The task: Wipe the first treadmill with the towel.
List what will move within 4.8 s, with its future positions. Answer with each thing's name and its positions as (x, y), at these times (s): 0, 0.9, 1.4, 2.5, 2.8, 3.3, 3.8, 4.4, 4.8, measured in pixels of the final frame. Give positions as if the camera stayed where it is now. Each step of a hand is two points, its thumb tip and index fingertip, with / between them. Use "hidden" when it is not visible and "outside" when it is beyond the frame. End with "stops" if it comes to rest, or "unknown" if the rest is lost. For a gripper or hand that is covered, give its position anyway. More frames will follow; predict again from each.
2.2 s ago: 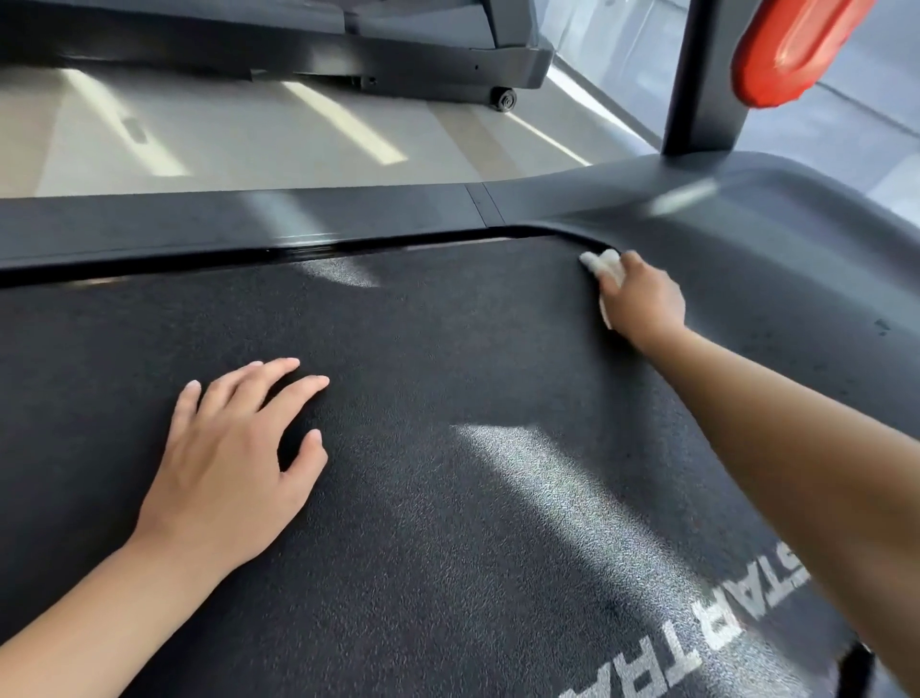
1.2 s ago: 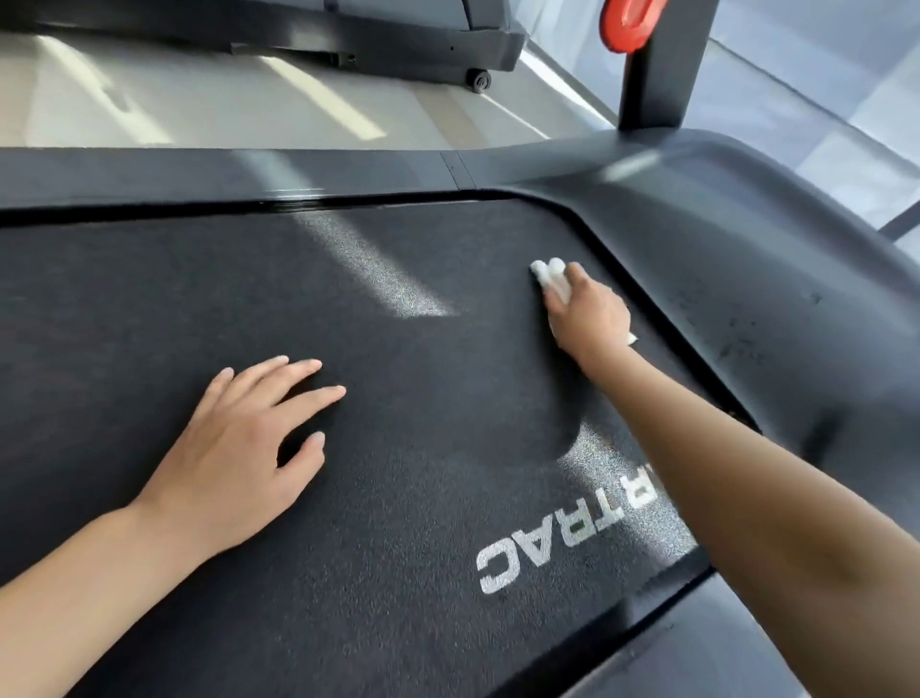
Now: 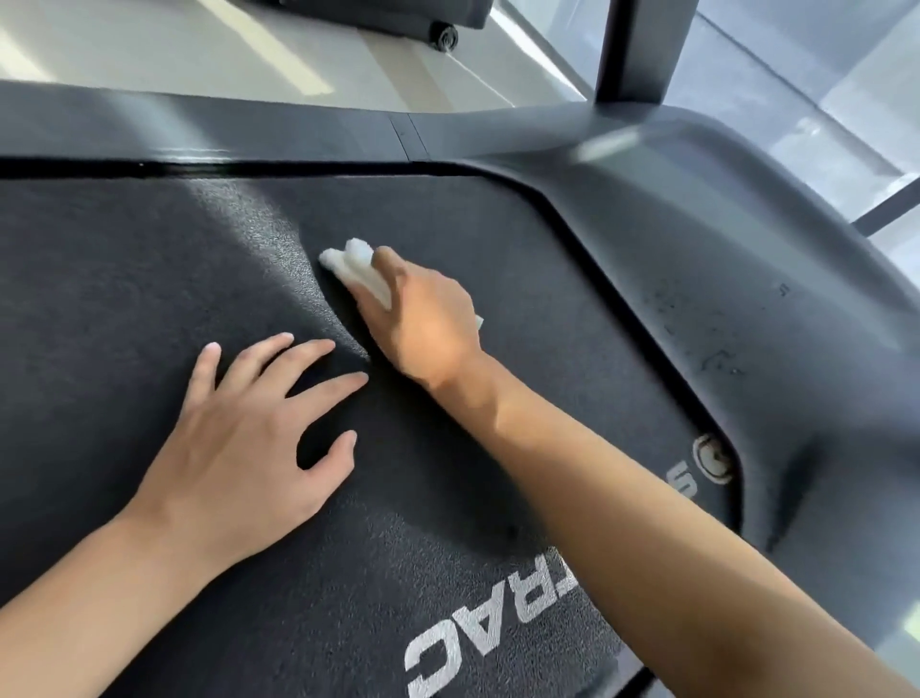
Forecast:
small white towel: (369, 278) (490, 587) (519, 605) outside (794, 585) (757, 604) outside (532, 335) (454, 422)
left hand: (348, 440)/(357, 385) (344, 506)/(373, 459) (352, 569)/(379, 506) (466, 644)/(480, 568) (461, 656)/(478, 579) (437, 634)/(457, 566) (404, 594)/(419, 521) (263, 536)/(284, 463) (266, 461)/(271, 405)
right hand: (359, 280)/(385, 290) (481, 602)/(510, 570) (505, 622)/(524, 598) outside (774, 592)/(813, 609) (755, 621)/(764, 611) outside (521, 330)/(547, 346) (452, 433)/(475, 428)

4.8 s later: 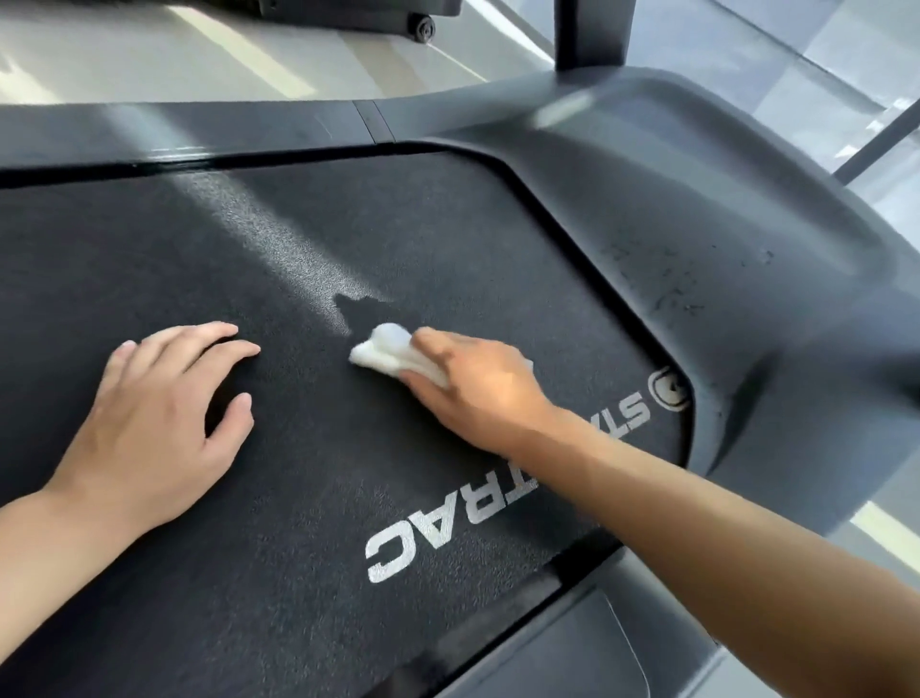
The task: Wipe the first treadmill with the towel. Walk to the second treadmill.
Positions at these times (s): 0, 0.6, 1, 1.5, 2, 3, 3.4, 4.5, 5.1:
small white towel: (408, 360) (435, 244) (156, 273) outside outside hidden hidden hidden hidden
left hand: (245, 397)/(251, 356) (217, 419)/(236, 371) outside outside unknown
right hand: (406, 368)/(430, 365) (429, 244)/(449, 250) (138, 273)/(182, 273) outside outside unknown

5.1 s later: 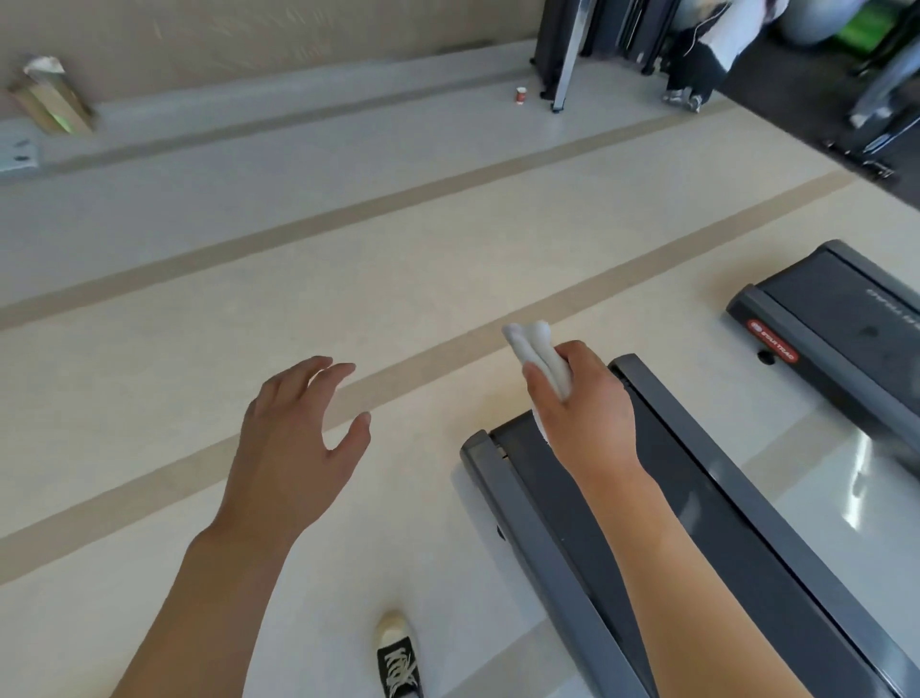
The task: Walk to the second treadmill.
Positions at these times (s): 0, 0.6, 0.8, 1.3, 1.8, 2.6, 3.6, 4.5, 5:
small white towel: (543, 363) (468, 243) (478, 220) (510, 140) (493, 66) (618, 79) (768, 49) outside outside
left hand: (358, 414)/(348, 370) (320, 260)/(315, 223) (348, 226)/(345, 195) (404, 121)/(405, 99) (395, 30)/(404, 13) (553, 37)/(566, 27) (703, 22)/(715, 17) (858, 23)/(867, 19) (907, 34)/(917, 29)
right hand: (537, 364)/(548, 372) (463, 247)/(476, 257) (475, 227)/(487, 241) (506, 139)/(516, 158) (490, 62)/(495, 77) (615, 71)/(619, 86) (761, 48)/(765, 58) outside/(919, 60) outside

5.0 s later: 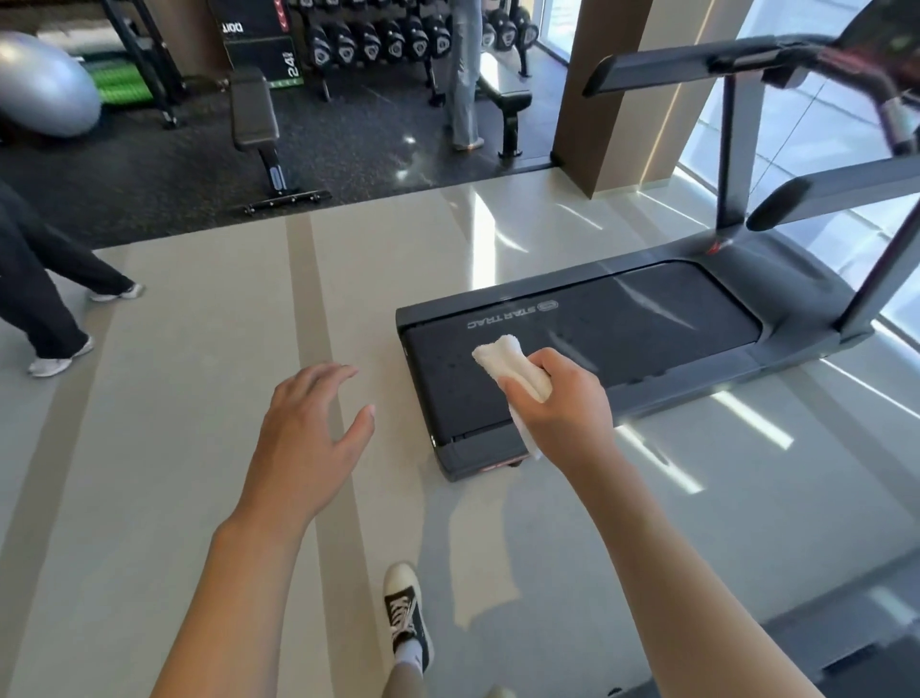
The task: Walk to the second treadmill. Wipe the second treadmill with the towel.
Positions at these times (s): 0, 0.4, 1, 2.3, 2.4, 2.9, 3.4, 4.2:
small white towel: (517, 377) (475, 273) (519, 215) (487, 278) (485, 294) (470, 343) (431, 340) (421, 331)
left hand: (366, 407)/(355, 370) (357, 280)/(352, 256) (434, 223)/(426, 207) (444, 305)/(436, 297) (447, 320)/(439, 311) (443, 376)/(438, 366) (438, 390)/(435, 382) (437, 391)/(435, 386)
right hand: (512, 378)/(529, 389) (470, 273)/(487, 282) (514, 216)/(527, 223) (485, 280)/(491, 280) (483, 295)/(488, 295) (468, 344)/(470, 341) (428, 341)/(430, 338) (416, 332)/(423, 332)

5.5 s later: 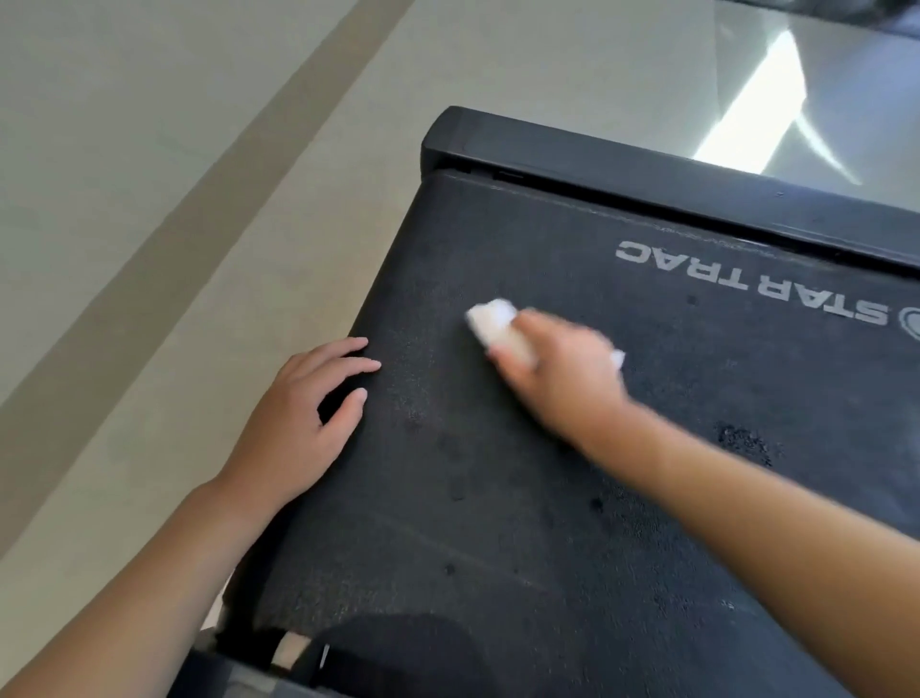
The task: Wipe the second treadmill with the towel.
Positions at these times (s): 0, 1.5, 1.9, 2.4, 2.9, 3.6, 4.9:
small white towel: (510, 334) (304, 481) (368, 273) (419, 462) (485, 465) (471, 547) (555, 347)
left hand: (358, 392)/(378, 368) (257, 419)/(283, 396) (305, 410)/(315, 376) (370, 406)/(371, 360) (439, 397)/(450, 344) (473, 388)/(493, 349) (466, 387)/(488, 355)
right hand: (492, 338)/(514, 338) (294, 496)/(316, 482) (335, 272)/(386, 286) (413, 480)/(417, 456) (474, 479)/(486, 462) (466, 576)/(481, 554) (544, 355)/(564, 347)

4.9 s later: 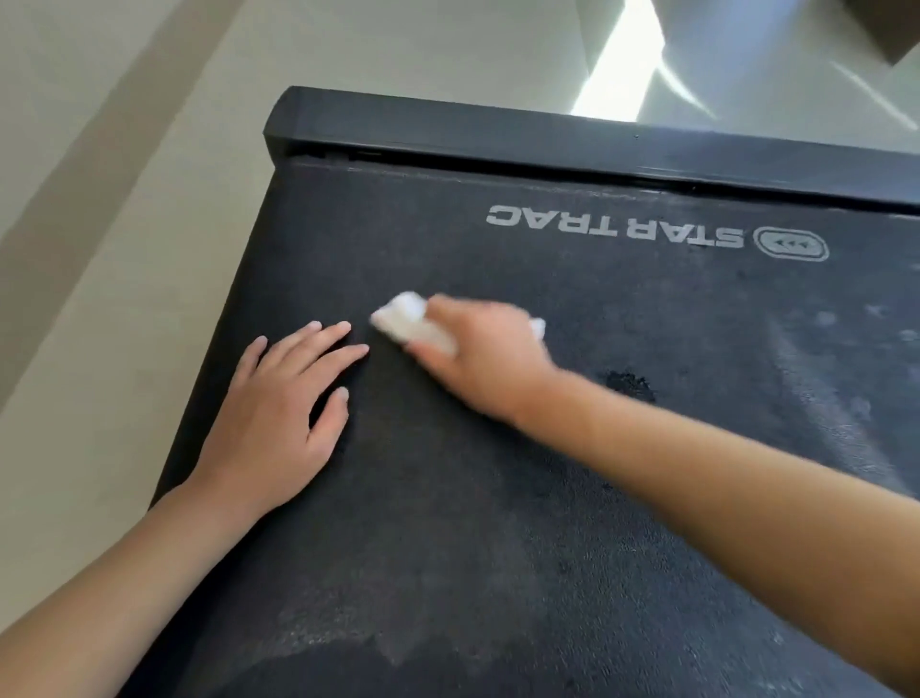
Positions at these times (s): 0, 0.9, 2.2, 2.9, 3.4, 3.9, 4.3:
small white towel: (425, 328) (563, 196) (561, 384) (634, 375) (461, 637) (578, 325) (466, 386)
left hand: (337, 390)/(361, 351) (329, 398)/(349, 367) (400, 408)/(419, 367) (430, 446)/(440, 387) (420, 446)/(432, 392) (385, 501)/(407, 441) (333, 496)/(358, 439)
right hand: (415, 339)/(436, 327) (551, 194)/(581, 193) (561, 392)/(588, 387) (629, 385)/(648, 376) (460, 680)/(489, 653) (561, 326)/(589, 321) (460, 402)/(484, 389)

